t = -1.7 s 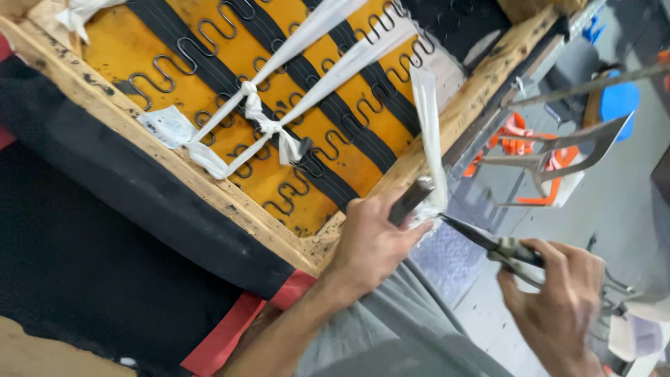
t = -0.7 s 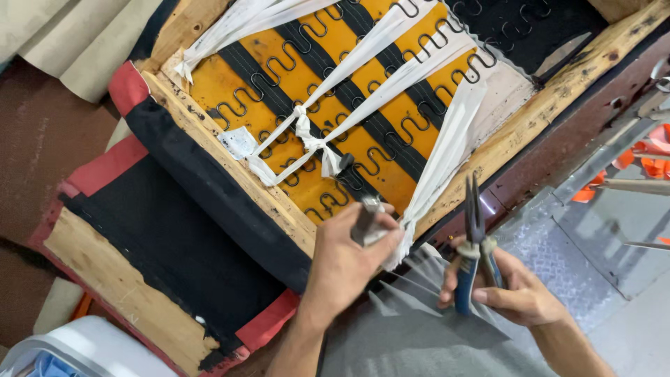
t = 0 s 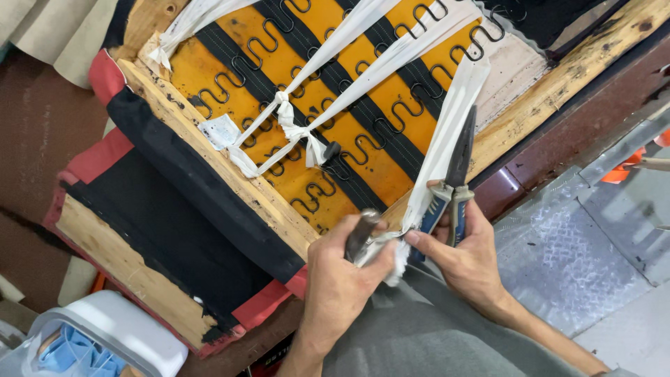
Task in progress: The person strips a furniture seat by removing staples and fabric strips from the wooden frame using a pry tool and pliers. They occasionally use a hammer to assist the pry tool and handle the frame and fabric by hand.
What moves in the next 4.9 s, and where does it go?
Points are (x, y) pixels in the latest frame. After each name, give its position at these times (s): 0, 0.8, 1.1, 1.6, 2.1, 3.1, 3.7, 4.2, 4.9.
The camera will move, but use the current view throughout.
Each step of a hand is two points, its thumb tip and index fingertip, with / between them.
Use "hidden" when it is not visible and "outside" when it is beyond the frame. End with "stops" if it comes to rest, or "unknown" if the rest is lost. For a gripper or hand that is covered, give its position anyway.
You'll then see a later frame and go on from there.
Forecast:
blue-handled needle-nose pliers: (453, 192) (463, 260) (471, 272) (449, 275) (445, 296) (494, 343) (493, 148) (446, 150) (446, 147)
metal-handled pry tool: (359, 237) (352, 229) (350, 230) (360, 231) (383, 245) (279, 254) (238, 182) (210, 196) (235, 192)
wide white fabric strip with frayed end: (442, 152) (440, 149) (436, 153) (439, 153) (445, 168) (399, 161) (407, 154) stops
left hand: (393, 243)/(378, 223) (389, 240)/(384, 235) (389, 241)/(384, 235) (393, 244)/(389, 237) (405, 261)/(399, 255) (312, 234)/(304, 222) (249, 174)/(232, 177) (225, 161)/(230, 196) (239, 155)/(244, 192)
right hand: (412, 236)/(429, 189) (462, 292)/(451, 263) (463, 300)/(464, 247) (439, 284)/(447, 249) (429, 302)/(448, 272) (496, 336)/(497, 329) (488, 171)/(478, 156) (452, 170)/(432, 154) (451, 166)/(427, 149)

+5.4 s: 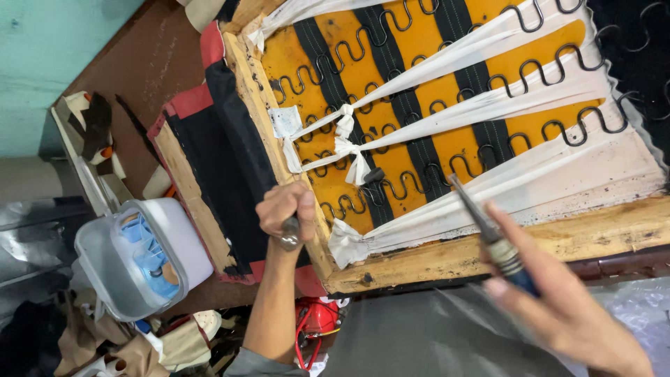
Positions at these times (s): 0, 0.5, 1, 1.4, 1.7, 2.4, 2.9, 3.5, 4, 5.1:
blue-handled needle-nose pliers: (498, 247) (355, 342) (351, 313) (366, 292) (392, 242) (347, 218) (333, 212) (341, 206) (341, 206) (335, 209)
metal-handled pry tool: (290, 225) (311, 252) (294, 247) (236, 241) (231, 271) (280, 141) (278, 147) (203, 140) (220, 132) (236, 150)
left hand: (305, 191)/(292, 216) (329, 220)/(312, 245) (310, 216)/(297, 240) (209, 226)/(235, 237) (226, 242)/(252, 254) (291, 144)/(285, 151) (292, 146)/(288, 157) (235, 117)/(231, 150) (240, 105)/(235, 135) (258, 124)/(250, 151)
right hand: (489, 287)/(491, 211) (374, 338)/(338, 347) (367, 325)/(325, 325) (383, 305)/(351, 304) (398, 278)/(379, 228) (341, 236)/(338, 216) (326, 223)/(319, 225) (338, 226)/(334, 213) (338, 227)/(332, 212) (334, 237)/(332, 198)

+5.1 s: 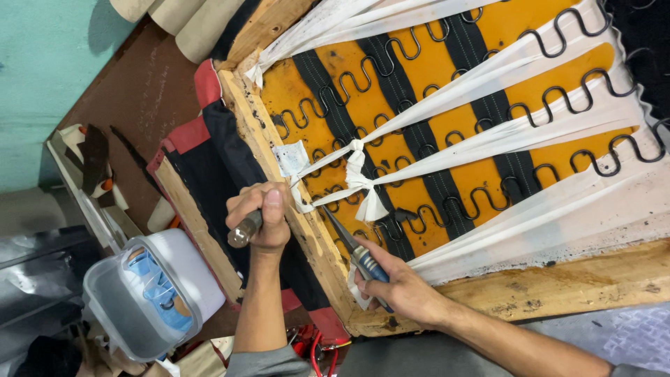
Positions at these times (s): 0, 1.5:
metal-handled pry tool: (254, 220) (188, 265)
left hand: (276, 192)/(268, 216) (198, 235)/(209, 254)
right hand: (362, 288)/(354, 240) (354, 286)/(353, 266)

